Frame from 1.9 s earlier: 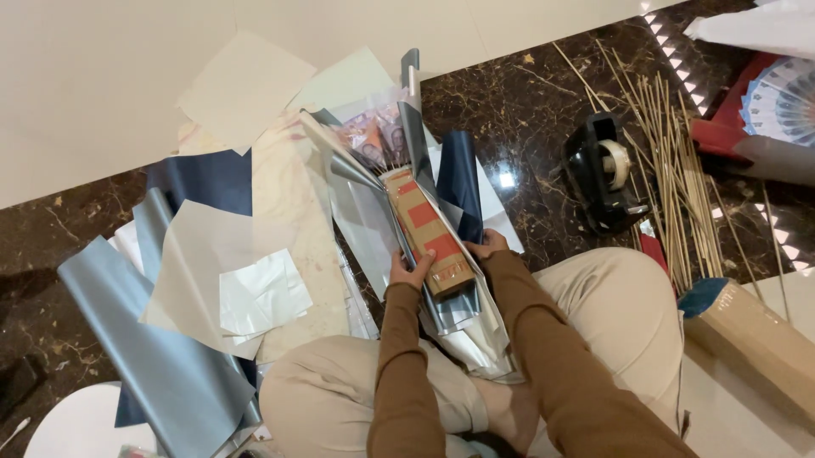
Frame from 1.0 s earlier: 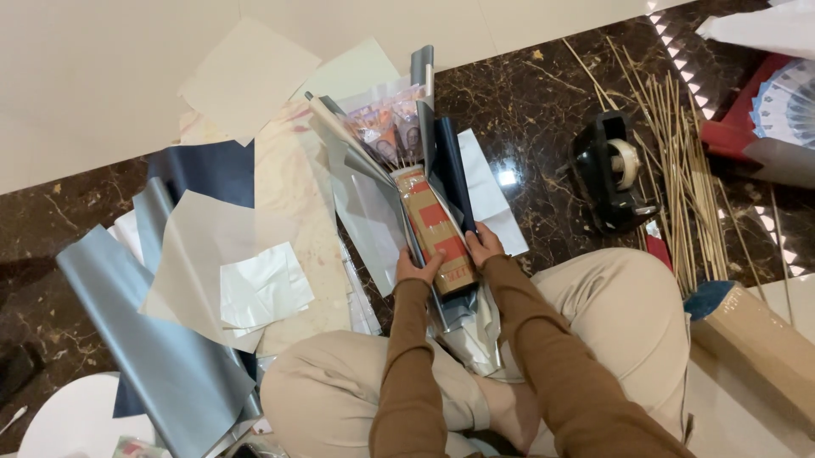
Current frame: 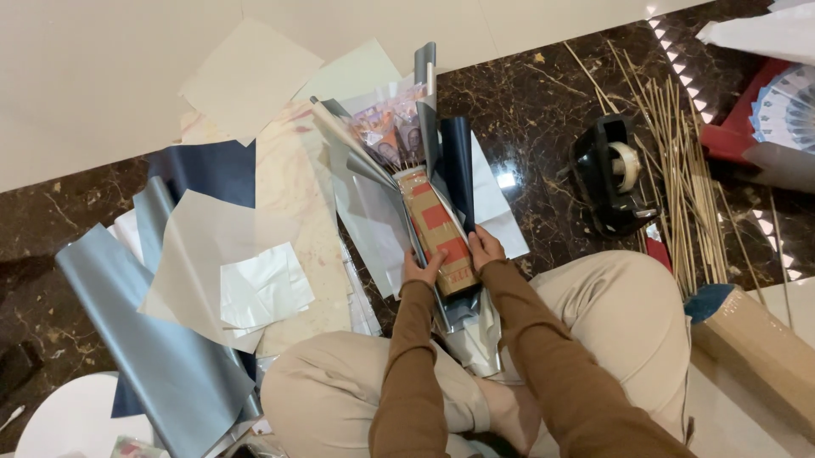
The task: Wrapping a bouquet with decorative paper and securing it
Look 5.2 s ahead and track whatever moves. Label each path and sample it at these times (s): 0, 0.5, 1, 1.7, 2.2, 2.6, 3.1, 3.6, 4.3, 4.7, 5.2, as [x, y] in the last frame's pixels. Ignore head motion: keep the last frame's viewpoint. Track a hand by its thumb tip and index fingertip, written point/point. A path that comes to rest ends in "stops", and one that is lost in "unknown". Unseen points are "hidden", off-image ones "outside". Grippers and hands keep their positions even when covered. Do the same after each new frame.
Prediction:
right hand: [469, 232]/[466, 222] [462, 240]/[459, 221] [464, 241]/[463, 214] [471, 239]/[467, 214] [461, 234]/[456, 220] [458, 232]/[454, 221] [457, 232]/[455, 217] [459, 232]/[457, 217] [457, 224]/[456, 203] [459, 228]/[461, 205] [457, 216]/[459, 208]

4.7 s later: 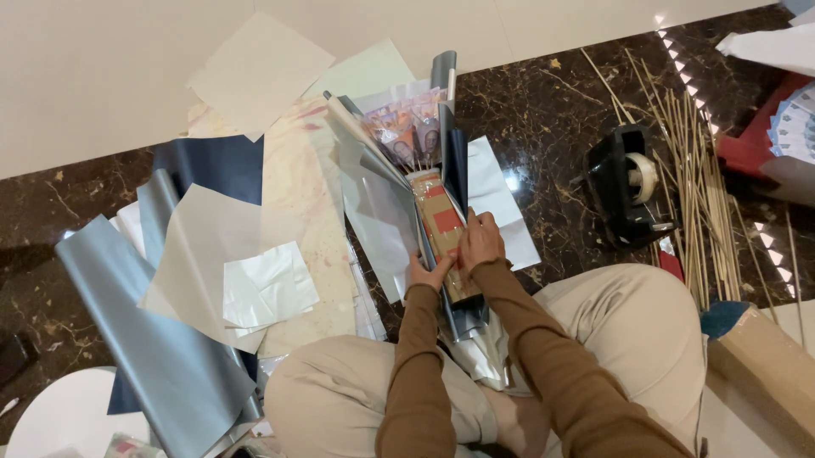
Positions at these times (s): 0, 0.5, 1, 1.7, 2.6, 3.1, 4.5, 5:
right hand: [467, 231]/[470, 208] [466, 219]/[468, 211] [461, 211]/[463, 203] [468, 206]/[470, 203] [460, 207]/[462, 203] [450, 208]/[461, 204] [479, 234]/[478, 221] [478, 245]/[480, 228]

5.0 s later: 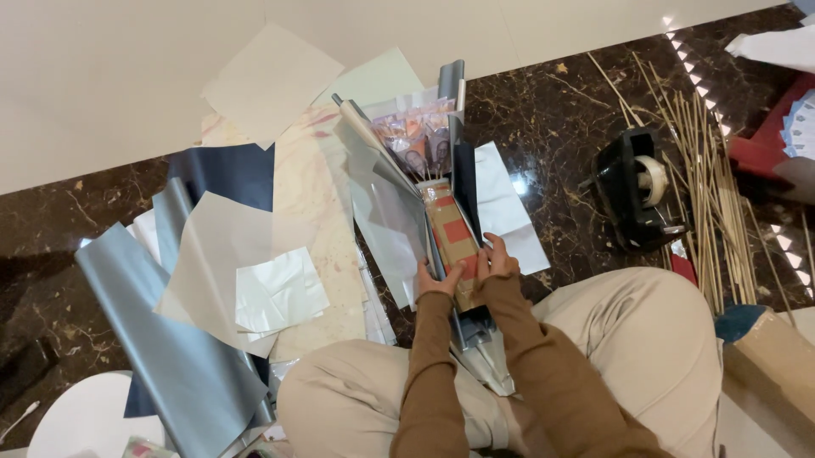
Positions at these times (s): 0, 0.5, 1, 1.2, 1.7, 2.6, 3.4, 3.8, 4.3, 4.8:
folded navy wrapping paper: [465, 186] [459, 188] [462, 190] [460, 190] [462, 191] [466, 191] [479, 192] stops
left hand: [468, 260]/[427, 258] [467, 259]/[425, 257] [468, 263]/[426, 260] [467, 265]/[426, 261] [466, 265]/[425, 261] [468, 265]/[424, 261] [436, 252]/[425, 268] [441, 254]/[424, 270] [431, 271]/[420, 274] [440, 271]/[426, 270]
right hand: [484, 250]/[485, 233] [475, 259]/[481, 236] [474, 247]/[477, 241] [475, 246]/[478, 242] [477, 240]/[477, 240] [470, 239]/[479, 230] [483, 240]/[490, 224] stops

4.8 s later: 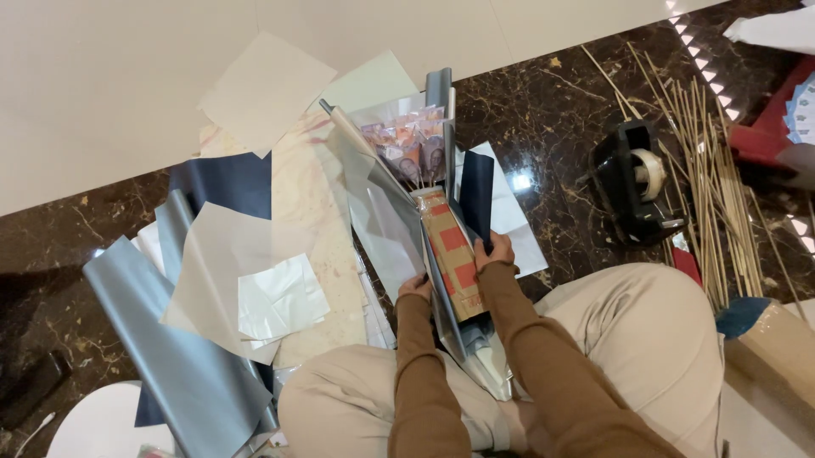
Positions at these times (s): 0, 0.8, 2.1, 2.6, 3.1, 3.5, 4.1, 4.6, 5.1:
folded navy wrapping paper: [476, 195] [464, 197] [459, 197] [457, 198] [456, 200] [460, 198] [459, 198] [452, 201] [442, 205]
left hand: [441, 270]/[428, 270] [424, 254]/[419, 263] [448, 261]/[425, 264] [445, 260]/[424, 265] [449, 260]/[415, 269] [426, 252]/[420, 265] [426, 257]/[413, 268] [420, 258]/[407, 263] [446, 251]/[397, 260]
right hand: [479, 238]/[486, 230] [474, 238]/[478, 223] [466, 231]/[468, 233] [465, 235]/[464, 233] [463, 239]/[461, 236] [463, 238]/[463, 234] [464, 238]/[463, 233] [457, 239]/[458, 234] [455, 247]/[447, 239]

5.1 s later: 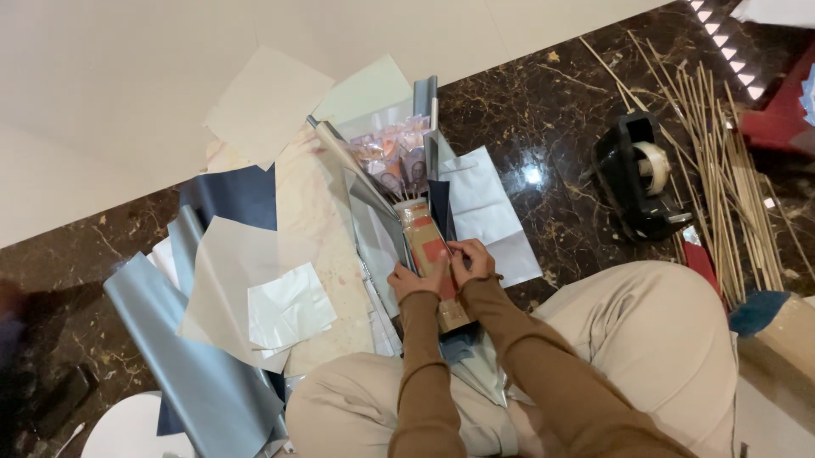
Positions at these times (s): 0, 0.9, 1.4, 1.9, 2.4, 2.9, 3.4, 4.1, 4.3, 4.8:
right hand: [456, 250]/[447, 242] [456, 253]/[439, 241] [450, 251]/[453, 233] [455, 252]/[449, 244] [447, 254]/[445, 242] [445, 245]/[453, 229] [453, 243]/[461, 226] [453, 247]/[456, 243] stops

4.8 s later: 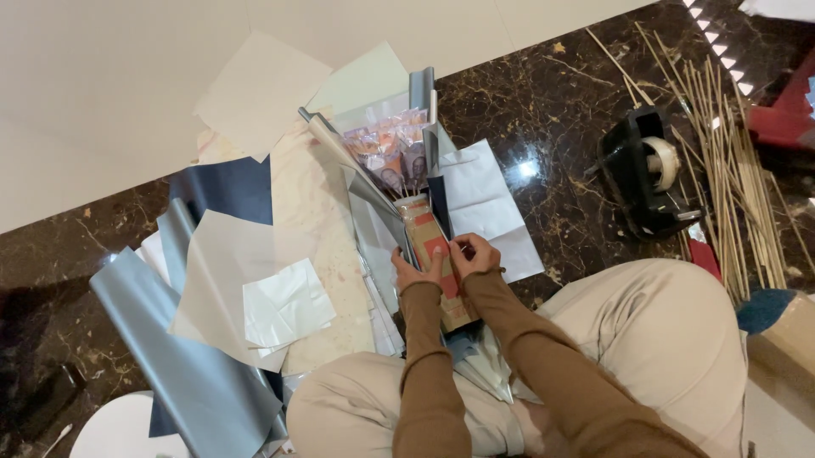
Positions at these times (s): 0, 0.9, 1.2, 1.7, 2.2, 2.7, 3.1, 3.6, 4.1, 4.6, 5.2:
left hand: [441, 250]/[400, 250] [440, 250]/[400, 249] [442, 253]/[400, 250] [440, 249]/[401, 248] [440, 252]/[401, 249] [432, 247]/[402, 249] [407, 251]/[403, 256] [411, 250]/[403, 256] [409, 253]/[405, 257] [422, 242]/[390, 256] [434, 246]/[391, 263]
right hand: [452, 242]/[452, 240] [448, 234]/[450, 238] [452, 236]/[455, 240] [454, 234]/[456, 238] [446, 234]/[448, 235] [448, 231]/[451, 233] [451, 229]/[453, 231] [452, 225]/[456, 227] [448, 231]/[452, 234] [452, 242]/[438, 233] [444, 247]/[429, 236]

